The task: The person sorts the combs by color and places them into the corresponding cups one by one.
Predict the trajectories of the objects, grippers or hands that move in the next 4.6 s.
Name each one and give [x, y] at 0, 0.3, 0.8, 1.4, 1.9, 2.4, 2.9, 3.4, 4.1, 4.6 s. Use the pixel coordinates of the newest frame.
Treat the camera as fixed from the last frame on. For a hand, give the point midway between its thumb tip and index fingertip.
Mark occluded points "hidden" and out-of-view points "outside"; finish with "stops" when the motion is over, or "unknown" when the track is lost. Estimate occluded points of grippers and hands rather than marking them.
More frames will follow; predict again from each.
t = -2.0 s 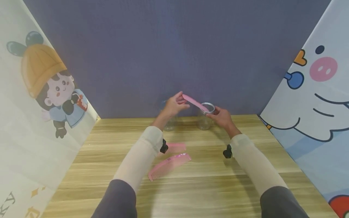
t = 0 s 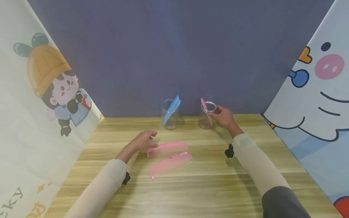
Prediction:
plain pink comb: [167, 147] [167, 147] [167, 147] [168, 147] [168, 144] [168, 141] [171, 138] [175, 129] [185, 117] [189, 106]
left hand: [158, 140] [156, 147] [156, 154] [155, 148] [157, 144] [158, 140] [161, 137] [164, 128] [173, 117] [179, 105]

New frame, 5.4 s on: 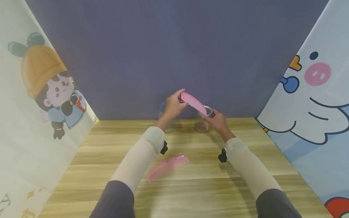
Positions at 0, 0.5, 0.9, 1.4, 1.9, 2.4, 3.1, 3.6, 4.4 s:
plain pink comb: [194, 103] [202, 114] stops
left hand: [188, 96] [193, 95] [191, 102] [182, 116] [170, 136] [160, 157] [157, 176] [155, 173] [156, 165]

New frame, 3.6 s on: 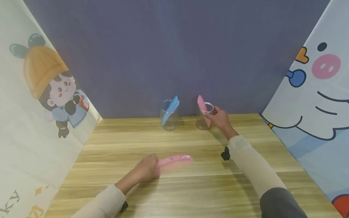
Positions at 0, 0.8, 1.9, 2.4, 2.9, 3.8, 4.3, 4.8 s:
pink comb with flower pattern: [171, 163] [171, 159] [170, 146] [173, 140] [181, 124] [188, 104] [193, 100] [199, 99]
left hand: [158, 171] [158, 163] [162, 144] [164, 135] [170, 121] [177, 102] [185, 96] [194, 90]

